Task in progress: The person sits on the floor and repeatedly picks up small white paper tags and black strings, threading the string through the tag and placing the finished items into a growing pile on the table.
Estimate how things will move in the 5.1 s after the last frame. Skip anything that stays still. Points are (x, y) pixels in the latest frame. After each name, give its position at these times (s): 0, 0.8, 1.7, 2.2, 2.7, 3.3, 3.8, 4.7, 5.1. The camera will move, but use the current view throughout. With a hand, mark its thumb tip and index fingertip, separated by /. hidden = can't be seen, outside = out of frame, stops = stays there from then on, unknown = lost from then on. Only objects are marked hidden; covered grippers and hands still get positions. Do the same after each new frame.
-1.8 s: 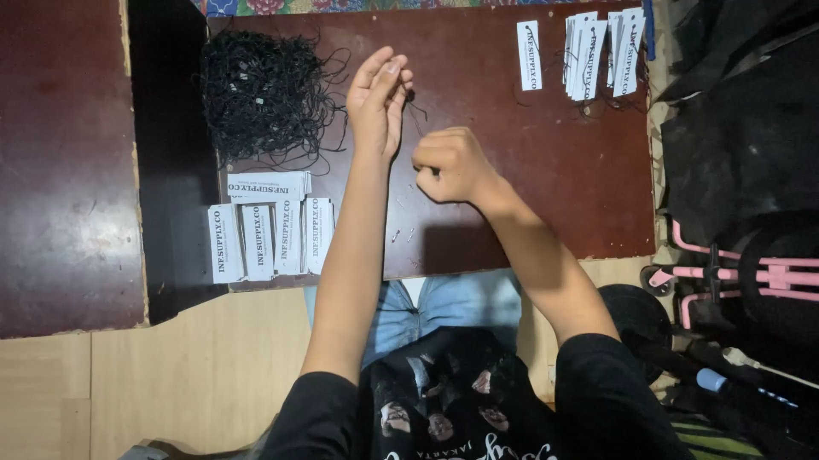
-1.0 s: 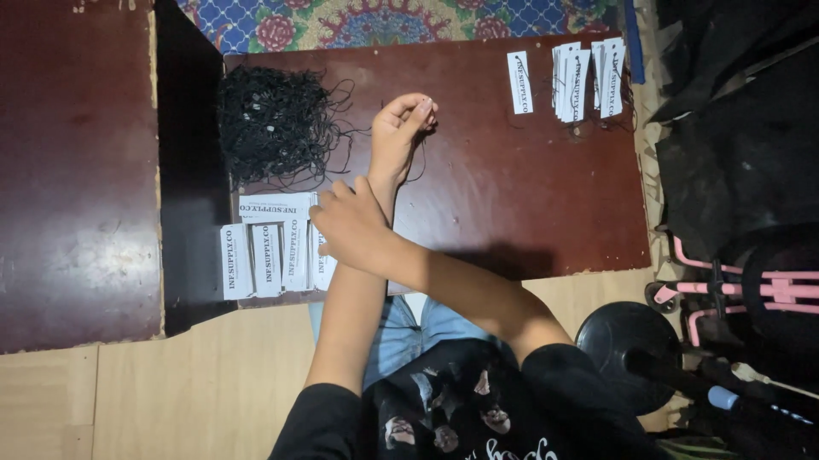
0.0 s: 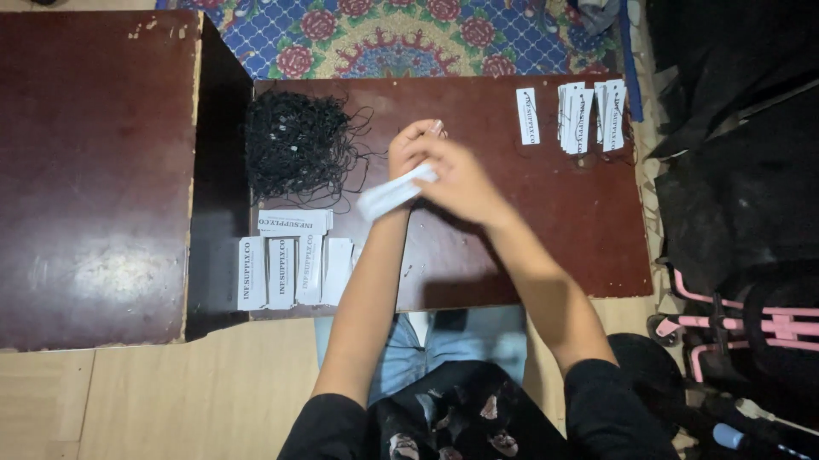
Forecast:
white paper tag: (397, 190) (455, 147) (466, 148) (465, 150) (463, 143) (465, 161) (469, 164) (436, 149) (431, 140)
black string: (433, 179) (435, 184) hidden hidden hidden hidden hidden (455, 143) (455, 145)
left hand: (433, 127)/(438, 125) (442, 134)/(443, 121) (448, 136)/(455, 129) (447, 133)/(451, 128) (452, 133)/(455, 130) (455, 138)/(463, 133) (462, 141)/(471, 135) (424, 126)/(432, 126) (410, 118)/(413, 113)
right hand: (412, 182)/(402, 153) (442, 153)/(451, 141) (460, 146)/(453, 123) (457, 148)/(453, 123) (466, 139)/(456, 126) (464, 136)/(463, 130) (468, 135)/(469, 134) (475, 148)/(477, 158) (470, 142)/(469, 141)

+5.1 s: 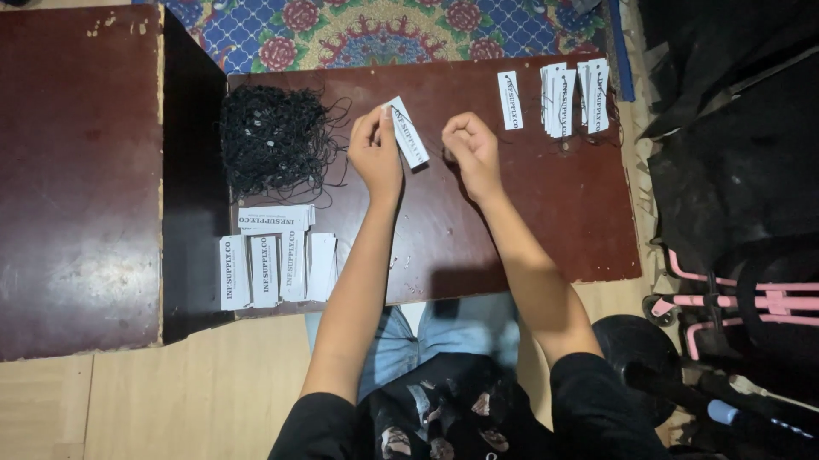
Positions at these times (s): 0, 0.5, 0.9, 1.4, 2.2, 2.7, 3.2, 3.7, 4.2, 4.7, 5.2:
white paper tag: (407, 133) (412, 130) (425, 116) (512, 90) (505, 101) stops
black string: (433, 137) (408, 140) hidden hidden hidden hidden hidden hidden hidden hidden hidden
black string: hidden hidden hidden (411, 139) (407, 128) (419, 136) (403, 141) (403, 141) (403, 144) (445, 153) (442, 136)
left hand: (385, 111)/(388, 105) (398, 112)/(393, 109) (396, 112)/(391, 108) (390, 114)/(396, 117) (376, 117)/(385, 106) (378, 115)/(380, 106) (369, 114)/(375, 106) (377, 115)/(385, 104) (356, 113)/(360, 102) (352, 115)/(354, 107) (444, 135)/(444, 124)
right hand: (447, 133)/(446, 132) (411, 151)/(431, 128) (424, 138)/(434, 122) (506, 108)/(519, 99) (419, 153)/(417, 147) (468, 115)/(460, 121) (416, 157)/(411, 143) (423, 151)/(415, 138) (422, 149)/(425, 151) (468, 122)/(460, 127) (450, 127)/(446, 129)

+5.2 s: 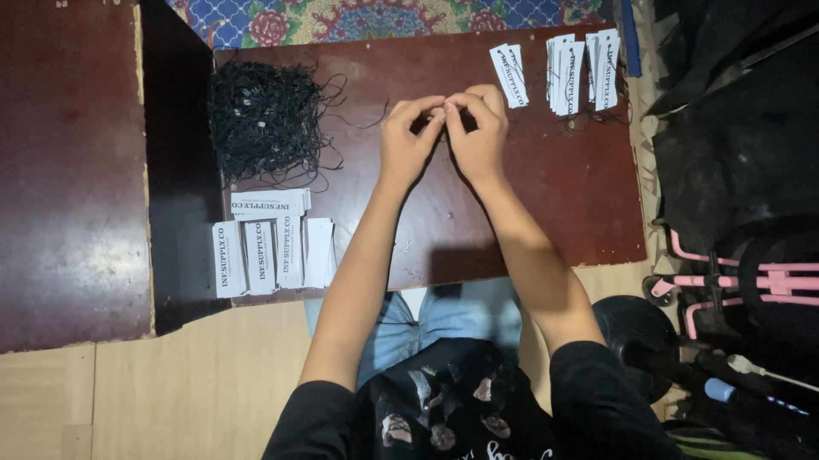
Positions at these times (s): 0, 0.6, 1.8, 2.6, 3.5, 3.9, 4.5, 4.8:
black string: (443, 115) (442, 109) (451, 118) (443, 132) stops
left hand: (445, 113)/(445, 101) (441, 110)/(447, 105) (450, 113)/(452, 113) (439, 107)/(443, 112) (440, 104)/(441, 107) (438, 103)/(439, 107) (431, 103)/(429, 109) (440, 118)/(441, 112)
right hand: (451, 104)/(447, 107) (448, 107)/(444, 104) (459, 98)/(455, 103) (452, 103)/(451, 106) (503, 86)/(514, 74) (509, 90)/(520, 80) (501, 83)/(508, 72) (408, 131)/(410, 126)

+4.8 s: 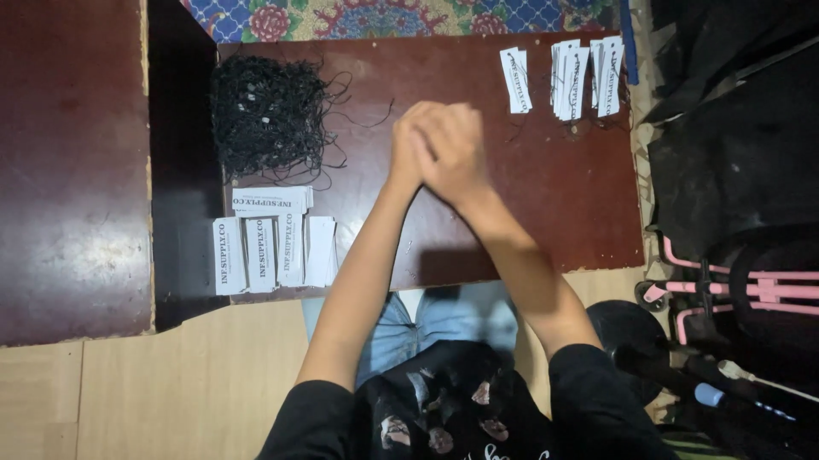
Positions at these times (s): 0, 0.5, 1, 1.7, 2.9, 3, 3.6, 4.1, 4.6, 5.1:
white paper tag: hidden (317, 250) (324, 215) (459, 88) (448, 111) (447, 110) (449, 108) (449, 123) (452, 128) (428, 96)
black string: (445, 131) (448, 130) (443, 125) (437, 129) (429, 117) (428, 117) (428, 116) (435, 115) (441, 114) (450, 128)
left hand: (443, 117)/(445, 111) (453, 123)/(450, 118) (444, 117)/(443, 112) (428, 98)/(434, 90) (430, 109)/(438, 103) (429, 111)/(435, 104) (430, 109)/(434, 108) (439, 103)/(440, 105) (440, 100)/(447, 105) (396, 87)/(403, 87)
right hand: (412, 129)/(414, 124) (319, 246)/(318, 212) (321, 213)/(309, 202) (461, 88)/(460, 85) (428, 107)/(435, 97) (426, 109)/(435, 97) (428, 109)/(437, 101) (448, 103)/(445, 99) (452, 99)/(449, 104) (485, 95)/(485, 103)

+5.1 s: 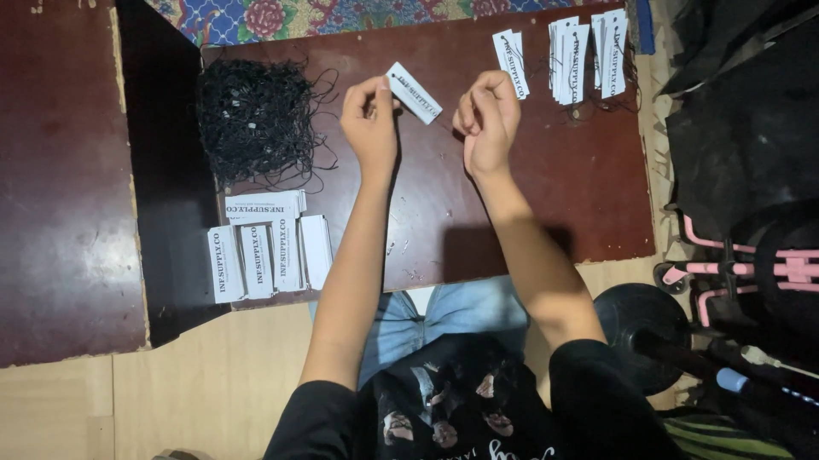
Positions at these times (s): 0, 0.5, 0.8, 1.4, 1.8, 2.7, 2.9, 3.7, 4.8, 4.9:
white paper tag: (413, 93) (420, 99) (482, 56) (512, 64) stops
black string: (442, 124) (416, 105) hidden hidden hidden hidden hidden hidden hidden hidden
left hand: (383, 84)/(390, 83) (390, 86)/(395, 85) (390, 87)/(399, 84) (392, 92)/(384, 75) (415, 99)/(365, 72) (369, 95)/(377, 72) (362, 93)/(372, 78) (409, 96)/(423, 95) (425, 96)/(429, 99) (419, 95)/(423, 100)
right hand: (475, 88)/(476, 95) (418, 116)/(425, 100) (471, 74)/(487, 64) (484, 71)/(498, 65) (446, 94)/(452, 85) (457, 97)/(453, 85) (446, 106)/(440, 98) (492, 90)/(483, 102) (440, 101)/(433, 98) (433, 102)/(430, 97)

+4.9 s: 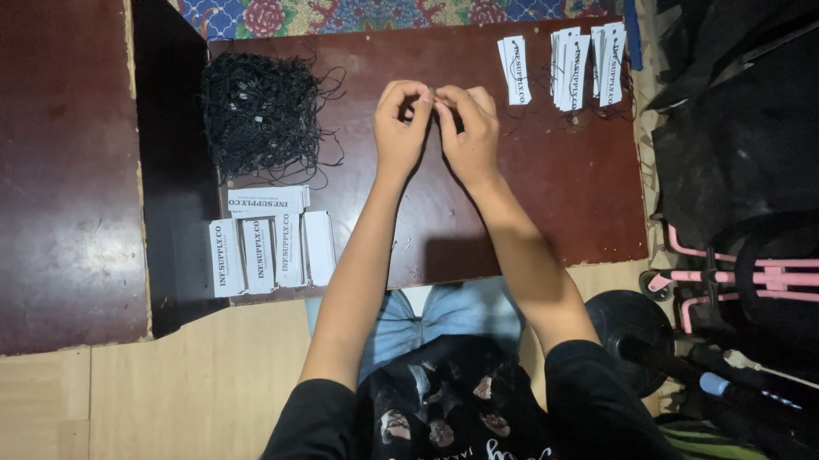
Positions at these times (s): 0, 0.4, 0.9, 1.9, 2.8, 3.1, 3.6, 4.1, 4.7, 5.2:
white paper tag: hidden hidden (318, 251) (426, 75) (437, 78) (438, 80) (434, 86) (437, 89) (442, 92) (449, 96)
left hand: (427, 94)/(431, 98) (409, 91)/(414, 105) (398, 88)/(410, 107) (414, 79)/(417, 83) (423, 79)/(428, 77) (423, 86)/(429, 82) (420, 82)/(423, 78) (421, 86)/(422, 87) (422, 86)/(425, 86) (437, 92)/(442, 89)
right hand: (441, 101)/(438, 96) (374, 150)/(375, 155) (324, 248)/(317, 214) (441, 97)/(449, 94) (439, 84)/(430, 62) (440, 85)/(431, 66) (433, 92)/(424, 76) (433, 93)/(425, 77) (438, 92)/(429, 76) (446, 83)/(445, 85)

